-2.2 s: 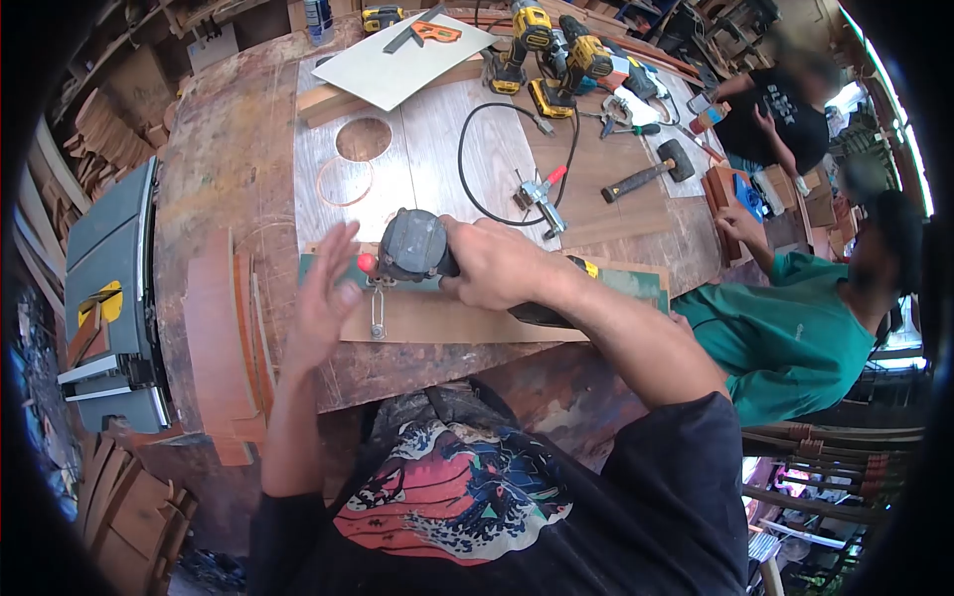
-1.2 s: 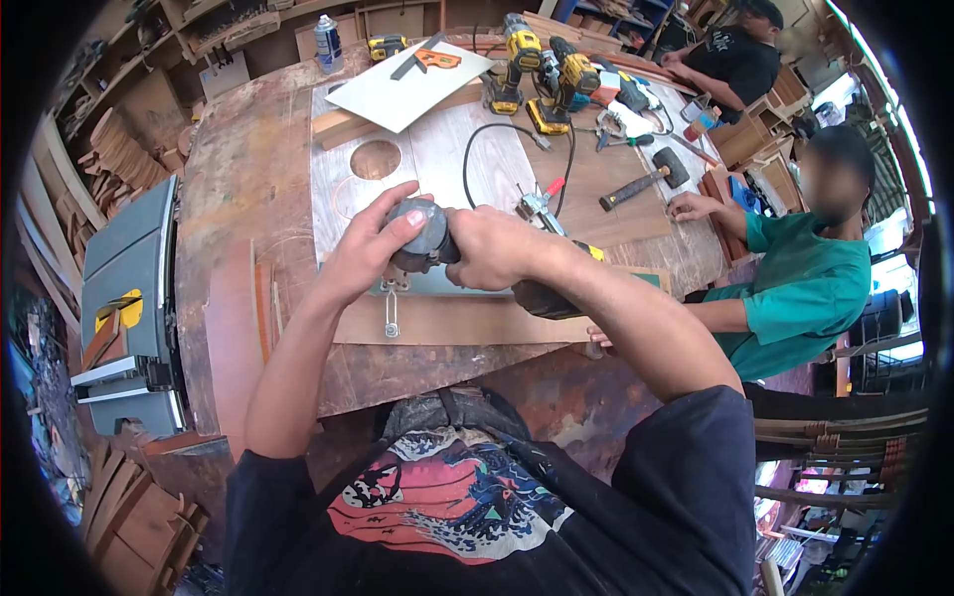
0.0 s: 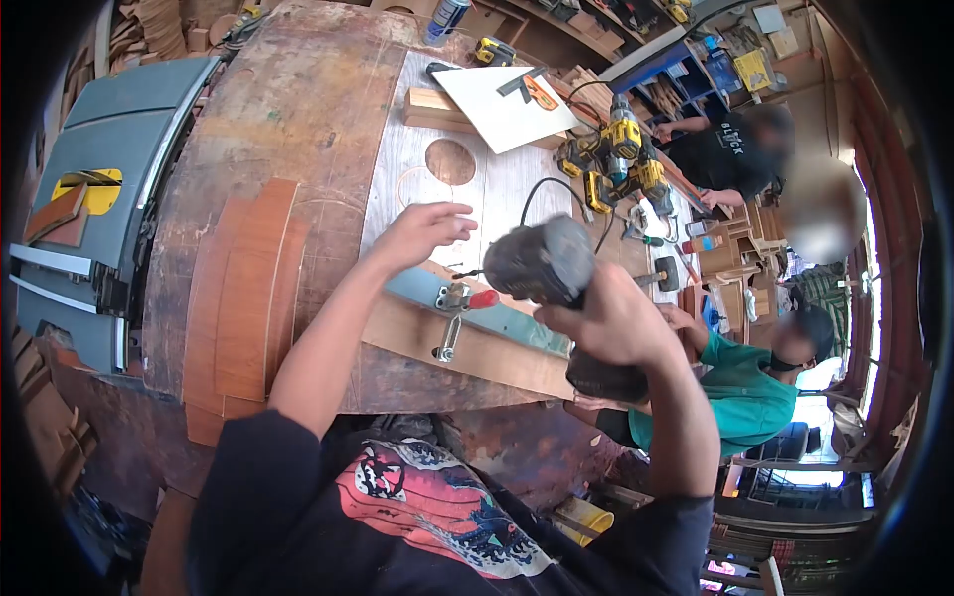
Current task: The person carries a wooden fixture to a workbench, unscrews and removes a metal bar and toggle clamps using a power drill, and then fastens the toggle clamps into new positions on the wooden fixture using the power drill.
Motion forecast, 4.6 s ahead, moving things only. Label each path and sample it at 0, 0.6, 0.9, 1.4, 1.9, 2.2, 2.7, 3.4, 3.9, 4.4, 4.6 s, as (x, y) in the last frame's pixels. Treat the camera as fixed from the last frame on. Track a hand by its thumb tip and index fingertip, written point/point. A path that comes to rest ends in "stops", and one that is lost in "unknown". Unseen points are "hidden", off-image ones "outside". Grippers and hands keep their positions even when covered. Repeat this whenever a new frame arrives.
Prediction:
black and yellow cordless impact driver: (544, 264) (483, 267) (473, 268) (475, 264) (480, 265) (486, 259) (514, 244) (463, 280) (467, 291) stops
left hand: (464, 235)/(475, 224) (432, 295)/(449, 282) (438, 294)/(434, 294) (427, 299)/(441, 275) (460, 264)/(462, 214) (493, 252)/(493, 211) (447, 291)/(456, 273) (423, 313)/(431, 307) (423, 312)/(428, 312) (425, 326)/(428, 289) (434, 365)/(421, 313)
right hand: (550, 311)/(554, 283) (515, 298)/(531, 275) (516, 292)/(510, 261) (521, 282)/(506, 257) (513, 259)/(499, 247) (519, 255)/(509, 238) (558, 241)/(544, 228) (509, 275)/(485, 264) (504, 274)/(463, 261) stops

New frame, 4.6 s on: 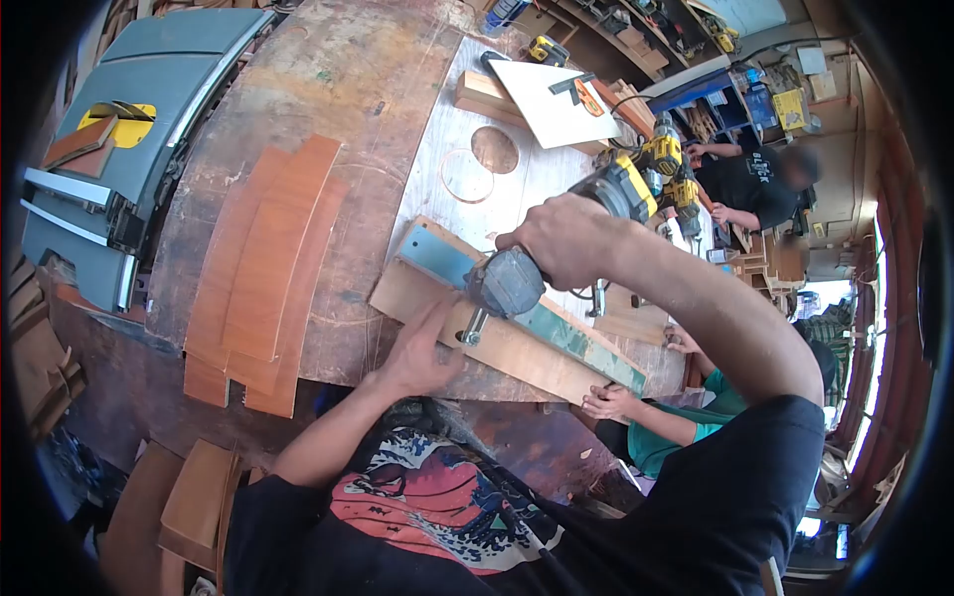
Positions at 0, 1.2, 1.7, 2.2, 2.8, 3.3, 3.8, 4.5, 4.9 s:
black and yellow cordless impact driver: (508, 282) (537, 235) (588, 283) (654, 369) (613, 389) (600, 324) (481, 249) (483, 231) (547, 242)
red-handled toggle clamp: (475, 317) (475, 317) (492, 289) (513, 203) (502, 228) stops
left hand: (458, 348)/(453, 293) (559, 269)/(562, 230) (504, 335)/(474, 277) (499, 227)/(513, 203) (451, 335)/(452, 295) (487, 352)/(508, 321) (411, 259)/(416, 220) (413, 261)/(421, 217) (423, 246)/(427, 230)
right hand: (552, 267)/(505, 247) (562, 266)/(557, 252) (611, 267)/(582, 245) (635, 392)/(641, 362) (593, 409)/(598, 386) (558, 349)/(573, 321) (473, 289)/(485, 264) (484, 270)/(488, 247) (544, 291)/(552, 262)

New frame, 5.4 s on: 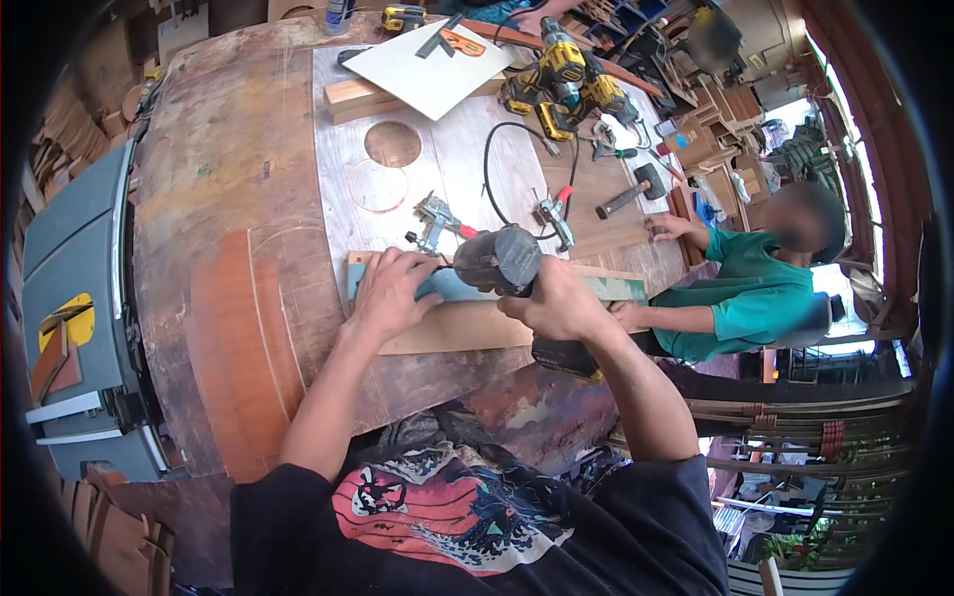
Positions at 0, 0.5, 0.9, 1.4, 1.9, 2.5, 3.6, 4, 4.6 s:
black and yellow cordless impact driver: (499, 261) (495, 253) (485, 253) (489, 242) (487, 252) (490, 250) (489, 274) (563, 278) (574, 283)
left hand: (433, 297)/(433, 261) (434, 301)/(433, 265) (435, 301)/(429, 267) (436, 291)/(432, 267) (438, 279)/(429, 270) (443, 267)/(435, 262) (435, 304)/(437, 283) (446, 267)/(443, 248) (493, 310)/(501, 287)
right hand: (508, 299)/(515, 284) (506, 291)/(520, 279) (508, 286)/(525, 276) (514, 282)/(534, 272) (516, 287)/(533, 274) (531, 288)/(540, 271) (522, 307)/(531, 287) (580, 321)/(585, 301) (594, 314)/(592, 294)

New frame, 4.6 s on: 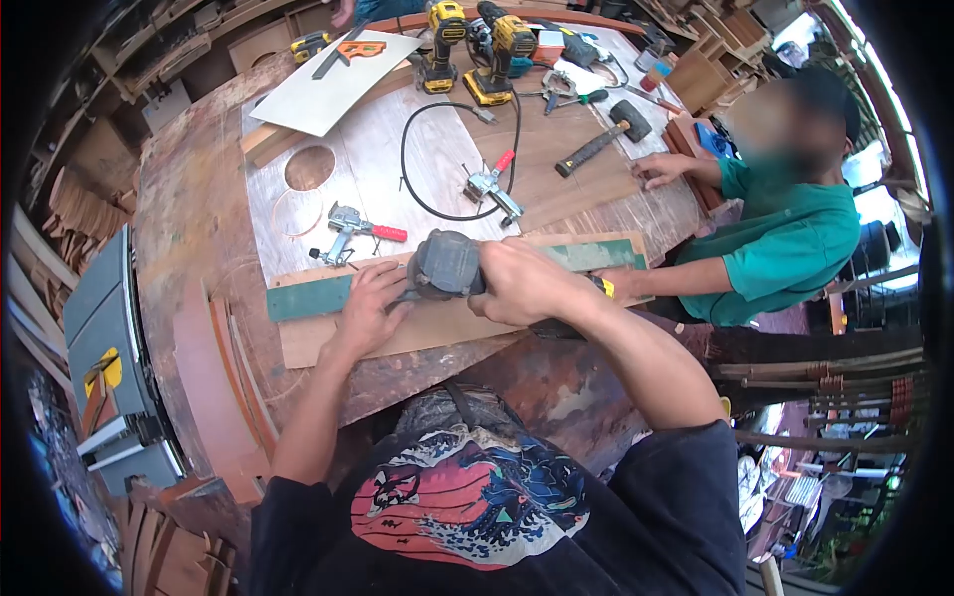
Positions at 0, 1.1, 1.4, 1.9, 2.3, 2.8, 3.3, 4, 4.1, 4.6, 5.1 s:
black and yellow cordless impact driver: (449, 265) (407, 260) (486, 255) (543, 249) (512, 233) (498, 234) (503, 231) (527, 259) (524, 259) (523, 256) (624, 237)
left hand: (406, 309)/(409, 284) (406, 296)/(400, 273) (392, 246)/(378, 215) (473, 295)/(471, 256) (468, 291)/(472, 263) (467, 294)/(463, 265) (469, 285)/(467, 261) (469, 296)/(477, 275) (469, 296)/(477, 276) (476, 292)/(479, 270) (498, 266)/(483, 220)
right hand: (482, 300)/(484, 273) (464, 300)/(456, 282) (526, 313)/(524, 288) (564, 291)/(574, 271) (538, 274)/(549, 256) (536, 262)/(541, 243) (548, 263)/(550, 243) (556, 296)/(561, 274) (551, 293)/(560, 276) (558, 291)/(571, 277) (631, 276)/(633, 257)

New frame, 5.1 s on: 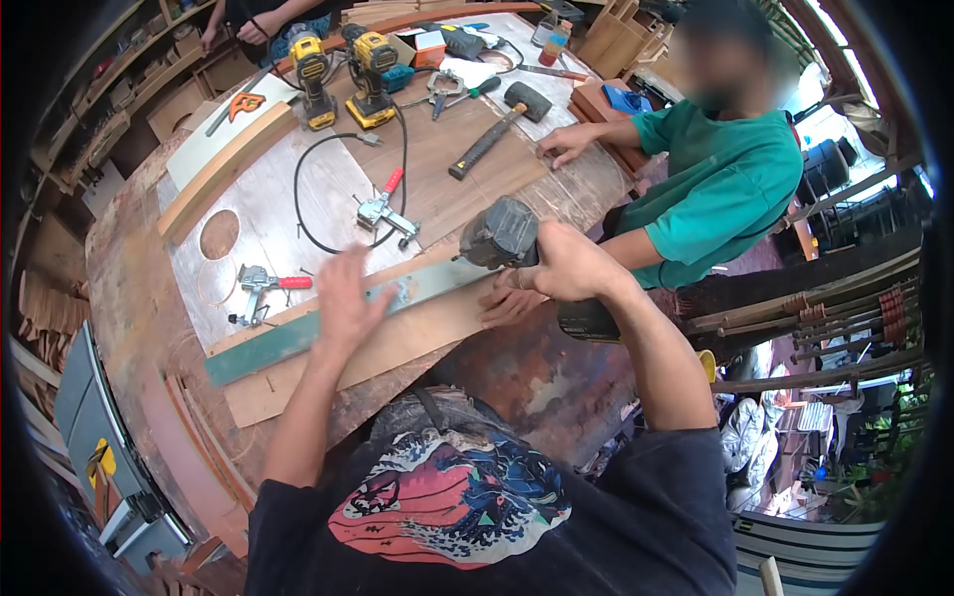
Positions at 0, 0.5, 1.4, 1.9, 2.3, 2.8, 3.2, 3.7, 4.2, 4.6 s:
black and yellow cordless impact driver: (502, 235) (598, 218) (471, 244) (435, 244) (418, 247) (424, 231) (562, 121) (553, 124) (546, 127) (541, 130)
long green bar: (398, 294) (398, 294) (398, 294) (398, 294) (398, 294) (398, 294) (398, 294) (409, 281) (227, 249) (139, 375)
left hand: (392, 293)/(366, 252) (427, 304)/(423, 253) (411, 321)/(404, 275) (407, 312)/(404, 273) (407, 310)/(397, 261) (411, 289)/(404, 273) (406, 308)/(379, 259) (414, 302)/(401, 264) (220, 308)/(190, 257) (160, 418)/(132, 407)
right hand: (517, 275)/(520, 253) (588, 260)/(601, 258) (484, 289)/(482, 264) (460, 288)/(474, 268) (453, 281)/(470, 263) (469, 275)/(481, 250) (536, 153)/(540, 141) (522, 134)/(532, 128) (522, 165)/(533, 146) (473, 227)/(487, 202)

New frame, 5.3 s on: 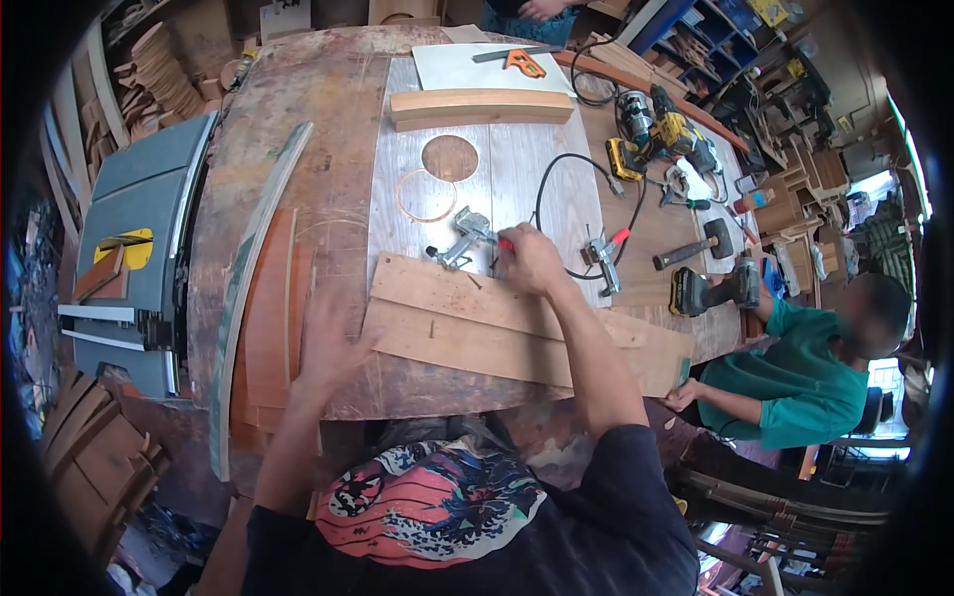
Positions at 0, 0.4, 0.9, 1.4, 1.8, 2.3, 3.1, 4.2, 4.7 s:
black and yellow cordless impact driver: (739, 283) (739, 283) (739, 283) (739, 283) (739, 283) (739, 283) (739, 283) (742, 281) (744, 354)
red-handled toggle clamp: (473, 232) (506, 297) (460, 313) (451, 304) (453, 304) (454, 308) (454, 309) (474, 315) (474, 315)
small dark screw: (431, 328) hidden hidden hidden hidden hidden (383, 342) hidden hidden
left hand: (371, 327)/(342, 280) (476, 359)/(455, 293) (469, 336)/(454, 308) (457, 329)/(448, 304) (436, 347)/(431, 320) (431, 337)/(429, 323) (395, 338)/(397, 327) (359, 396)/(336, 380) (490, 404)/(493, 389)
right hand: (504, 249)/(504, 242) (539, 290)/(536, 278) (472, 307)/(468, 280) (479, 327)/(482, 293) (467, 319)/(468, 300) (474, 323)/(469, 302) (467, 312)/(469, 302) (708, 298)/(727, 305) (713, 361)/(724, 341)

